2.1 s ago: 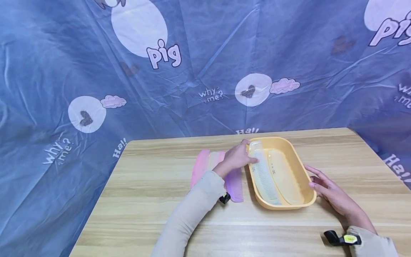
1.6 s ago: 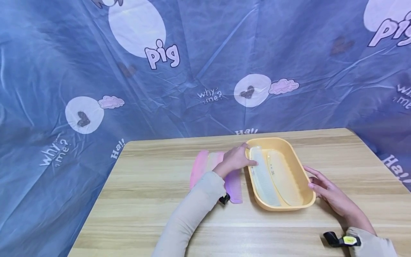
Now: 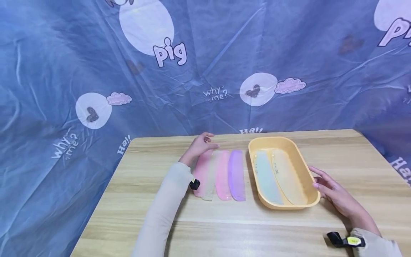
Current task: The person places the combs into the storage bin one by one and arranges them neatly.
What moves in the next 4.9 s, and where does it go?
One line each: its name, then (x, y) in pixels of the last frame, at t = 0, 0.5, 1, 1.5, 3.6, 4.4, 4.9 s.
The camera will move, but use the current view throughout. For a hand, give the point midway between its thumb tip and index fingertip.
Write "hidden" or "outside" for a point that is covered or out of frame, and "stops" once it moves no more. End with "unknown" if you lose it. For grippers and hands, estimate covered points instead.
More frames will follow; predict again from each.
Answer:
pink comb: (201, 175) (201, 175) (193, 173) (193, 175) (211, 168) (246, 157) (267, 163)
left hand: (221, 141) (212, 150) (211, 152) (211, 154) (223, 144) (248, 136) (265, 139)

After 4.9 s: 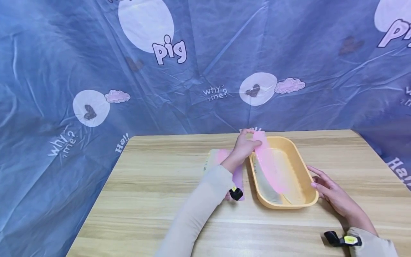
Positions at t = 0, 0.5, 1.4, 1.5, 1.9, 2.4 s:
pink comb: (268, 163) (282, 168) (287, 174) stops
left hand: (265, 139) (276, 143) (285, 150) (285, 151) (283, 148) (284, 154)

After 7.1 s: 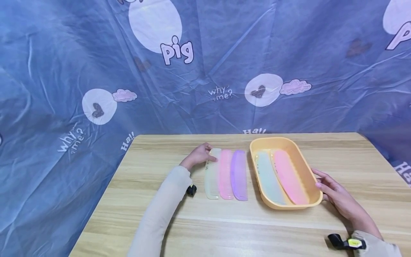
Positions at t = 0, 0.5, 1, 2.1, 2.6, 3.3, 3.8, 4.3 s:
translucent pale green comb: (212, 174) (210, 173) (225, 166) (264, 158) (268, 168) (268, 171) (268, 174) (268, 177)
left hand: (219, 156) (218, 153) (229, 143) (264, 134) (271, 141) (268, 145) (266, 148) (259, 145)

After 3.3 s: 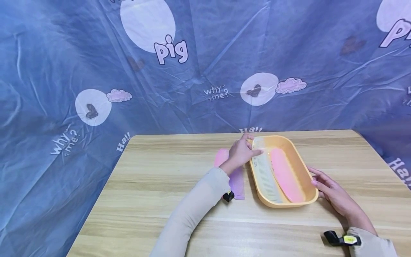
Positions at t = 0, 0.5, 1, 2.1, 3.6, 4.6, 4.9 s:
translucent pale green comb: (264, 171) (264, 174) (265, 180) stops
left hand: (264, 145) (263, 148) (256, 145) (238, 152) (240, 157) (244, 161) (244, 160)

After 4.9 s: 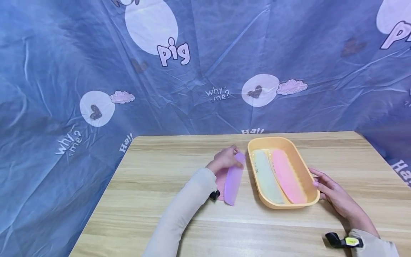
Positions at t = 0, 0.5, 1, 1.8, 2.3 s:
purple comb: (234, 180) (233, 177) (237, 167) (261, 161) (277, 164)
left hand: (246, 161) (242, 156) (240, 145) (256, 140) (269, 142)

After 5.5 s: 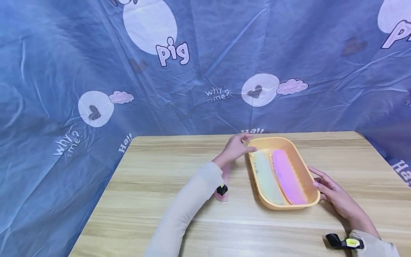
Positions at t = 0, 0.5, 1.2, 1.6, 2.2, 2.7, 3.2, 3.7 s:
pink comb: (224, 178) (224, 178) (224, 178) (215, 179) (215, 177) (217, 177) (216, 178) (225, 171)
left hand: (260, 143) (239, 147) (229, 156) (229, 158) (230, 159) (230, 158) (228, 157) (234, 147)

